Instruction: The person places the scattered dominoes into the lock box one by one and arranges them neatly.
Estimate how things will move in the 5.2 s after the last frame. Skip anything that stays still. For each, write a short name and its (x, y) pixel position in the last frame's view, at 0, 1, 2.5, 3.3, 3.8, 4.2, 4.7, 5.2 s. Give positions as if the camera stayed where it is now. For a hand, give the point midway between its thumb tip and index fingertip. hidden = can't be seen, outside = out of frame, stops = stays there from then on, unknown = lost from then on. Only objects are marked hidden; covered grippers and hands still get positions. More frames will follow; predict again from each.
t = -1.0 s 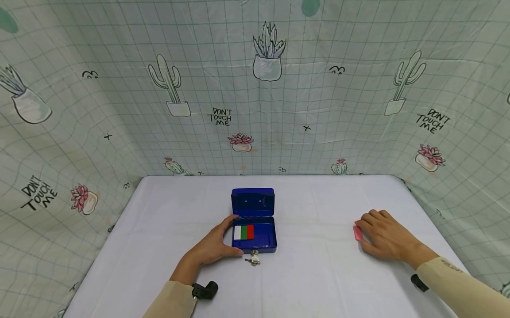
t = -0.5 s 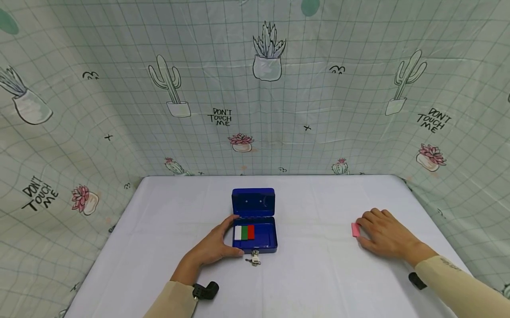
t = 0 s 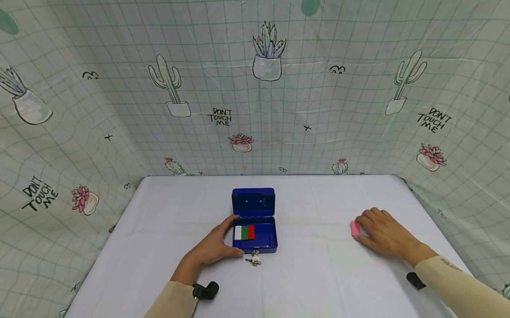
pink domino: (355, 228) (347, 223) (327, 218) (314, 219) (307, 219) (296, 221) (274, 223) (260, 227)
right hand: (356, 228) (350, 221) (330, 216) (319, 217) (310, 217) (298, 218) (277, 222) (264, 226)

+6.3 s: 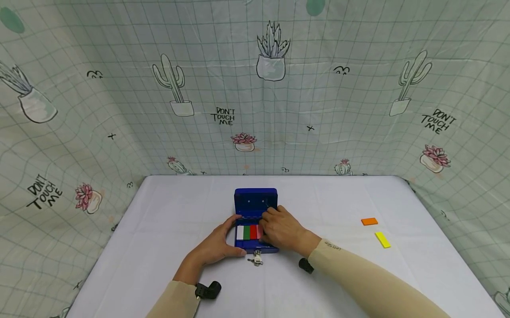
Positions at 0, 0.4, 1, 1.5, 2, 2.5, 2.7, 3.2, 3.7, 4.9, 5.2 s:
right hand: (263, 231) (263, 230) (263, 231) (266, 225) (296, 214) (345, 211) (358, 214) (363, 223) (372, 225) (370, 223) (367, 220)

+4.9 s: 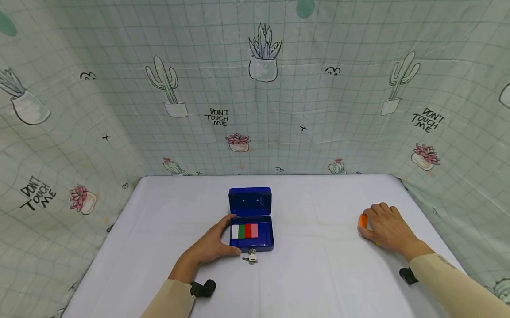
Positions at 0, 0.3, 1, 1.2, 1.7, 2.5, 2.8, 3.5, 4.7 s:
orange domino: (363, 221) (359, 220) (337, 216) (328, 216) (309, 217) (273, 219) (263, 225) (261, 228) (259, 229)
right hand: (363, 221) (360, 218) (340, 217) (331, 216) (312, 215) (275, 217) (266, 223) (263, 227) (262, 230)

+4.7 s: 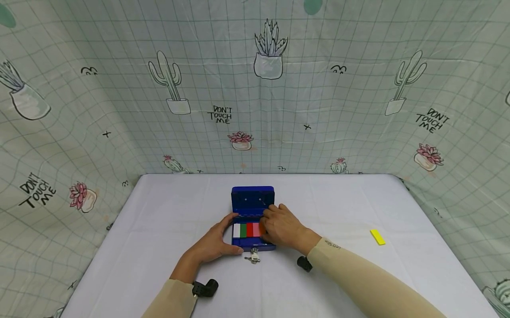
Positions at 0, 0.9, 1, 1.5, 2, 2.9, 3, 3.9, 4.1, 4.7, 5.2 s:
yellow domino: (378, 237) (378, 237) (378, 237) (378, 237) (378, 237) (378, 237) (378, 237) (376, 235) (376, 234) (367, 231) (353, 226)
right hand: (265, 229) (264, 226) (265, 225) (289, 220) (334, 220) (384, 232) (384, 232) (377, 236) (377, 235) (368, 230) (354, 226)

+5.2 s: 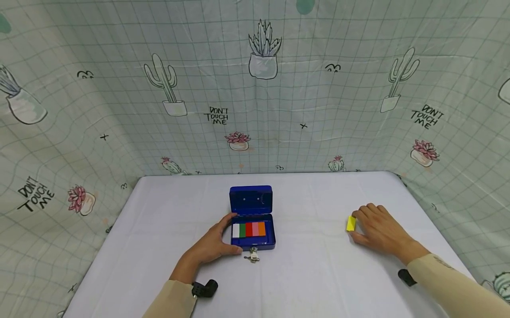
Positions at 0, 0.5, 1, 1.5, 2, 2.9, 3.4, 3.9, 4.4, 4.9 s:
yellow domino: (351, 223) (334, 222) (306, 220) (278, 220) (267, 224) stops
right hand: (352, 223) (336, 220) (309, 218) (280, 219) (272, 223) stops

